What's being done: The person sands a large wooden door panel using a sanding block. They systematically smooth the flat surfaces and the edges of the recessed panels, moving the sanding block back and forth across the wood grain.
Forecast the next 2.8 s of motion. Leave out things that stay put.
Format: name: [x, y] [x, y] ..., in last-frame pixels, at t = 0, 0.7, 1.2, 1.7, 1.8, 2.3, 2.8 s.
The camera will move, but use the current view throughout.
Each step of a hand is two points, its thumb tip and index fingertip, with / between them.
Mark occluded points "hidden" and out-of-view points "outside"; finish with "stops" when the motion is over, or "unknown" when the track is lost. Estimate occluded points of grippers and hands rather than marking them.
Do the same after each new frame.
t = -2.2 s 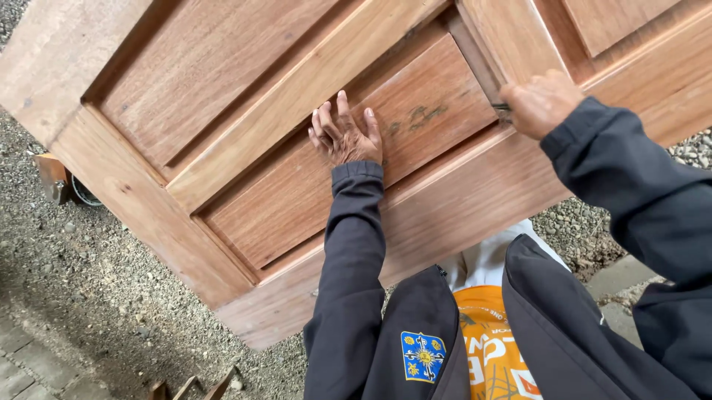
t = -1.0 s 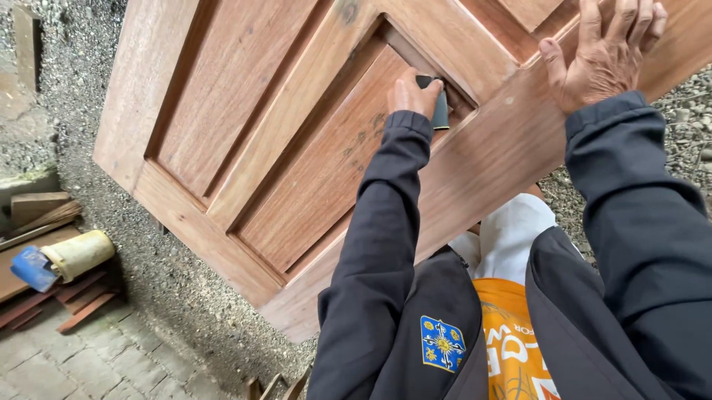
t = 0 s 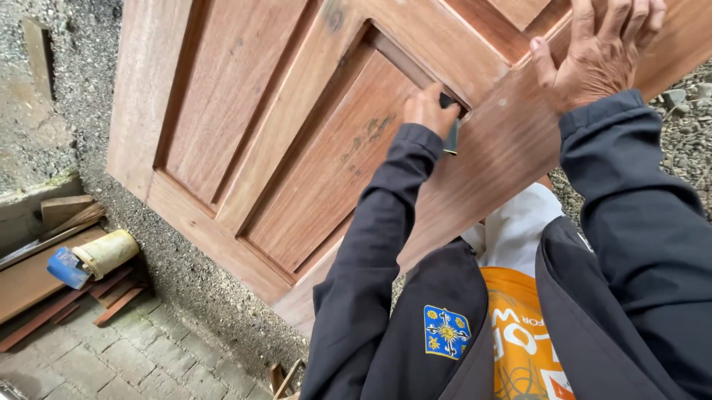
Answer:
small dark sanding block: [449, 127] [444, 119] [429, 129] [430, 140] [430, 142] [439, 132] [448, 121]
left hand: [450, 103]/[438, 100] [454, 106]/[446, 98] [436, 134]/[426, 129] [447, 126]/[440, 128] [435, 139]/[425, 142] [446, 129]/[438, 127] [443, 128]/[435, 132]
right hand: [532, 43]/outside [534, 42]/outside [537, 43]/outside [533, 49]/outside [535, 47]/outside [534, 49]/[583, 5] [537, 51]/[584, 2]

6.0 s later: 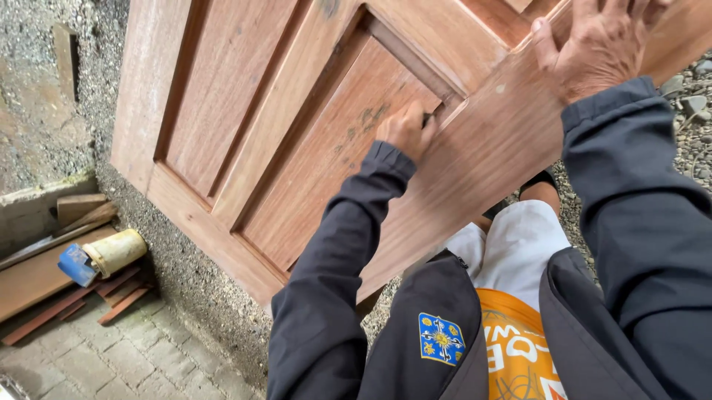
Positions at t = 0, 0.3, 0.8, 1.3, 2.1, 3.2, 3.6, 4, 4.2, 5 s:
small dark sanding block: [427, 119] [429, 106] [439, 115] [432, 103] [447, 111] [457, 124] [452, 70] [439, 72] [444, 70] [381, 30]
left hand: [433, 115]/[419, 118] [432, 110]/[420, 102] [444, 91]/[423, 93] [442, 85]/[422, 87] [449, 104]/[439, 89] [447, 101]/[453, 103] [437, 101]/[423, 73] [342, 124]/[309, 114] [342, 125]/[309, 114] [331, 122]/[303, 116]
right hand: [536, 24]/outside [538, 22]/outside [538, 21]/outside [535, 21]/outside [538, 13]/outside [463, 112]/[476, 62] [450, 79]/[464, 79] [439, 82]/[451, 76] [438, 74]/[454, 75] [386, 34]/[393, 36]

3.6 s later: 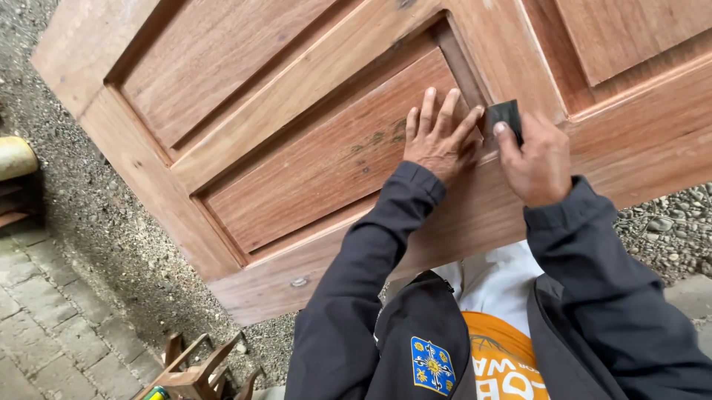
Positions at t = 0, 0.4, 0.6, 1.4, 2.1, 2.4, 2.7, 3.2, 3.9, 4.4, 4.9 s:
small dark sanding block: [504, 120] [485, 114] [489, 113] [447, 51] [492, 107] [499, 112] [508, 118] [453, 168] [355, 213] [337, 228] [299, 251]
left hand: [479, 144]/[476, 113] [369, 129]/[337, 108] [368, 130]/[337, 107] [361, 126]/[332, 108] [352, 132]/[323, 114] [356, 131]/[327, 111] [382, 134]/[345, 110] [349, 229]/[317, 232] [337, 237]/[306, 243] [311, 259]/[280, 281] [308, 264]/[280, 281]
right hand: [499, 128]/[511, 133] [482, 123]/[495, 122] [481, 114]/[497, 122] [451, 57]/[458, 63] [488, 102]/[497, 102] unknown

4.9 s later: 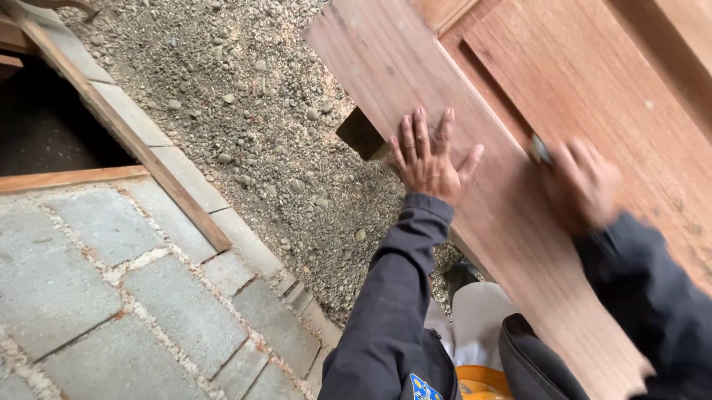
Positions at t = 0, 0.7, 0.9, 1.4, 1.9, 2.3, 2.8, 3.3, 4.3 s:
small dark sanding block: [540, 151] [553, 154] [514, 97] [519, 119] [471, 72] [459, 57] [458, 43] [472, 54] [572, 195]
left hand: [481, 150]/[447, 109] [481, 153]/[448, 112] [482, 149]/[450, 112] [452, 107]/[417, 78] stops
right hand: [541, 148]/[549, 158] [541, 143]/[552, 147] [500, 96]/[511, 92] [515, 120]/[516, 111] [479, 77]/[465, 65] [465, 53]/[453, 54] [455, 35]/[456, 36] [457, 50]/[470, 50] [572, 184]/[573, 193]

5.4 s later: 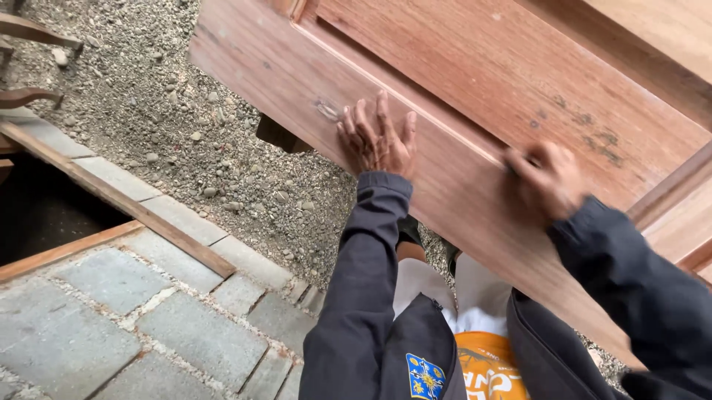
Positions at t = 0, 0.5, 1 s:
small dark sanding block: [521, 163] [544, 183] hidden
left hand: [413, 115]/[382, 92] [403, 109]/[377, 87] [388, 113]/[367, 93]
right hand: [511, 157]/[507, 155] [538, 176]/[533, 168] [347, 34]/[362, 43]

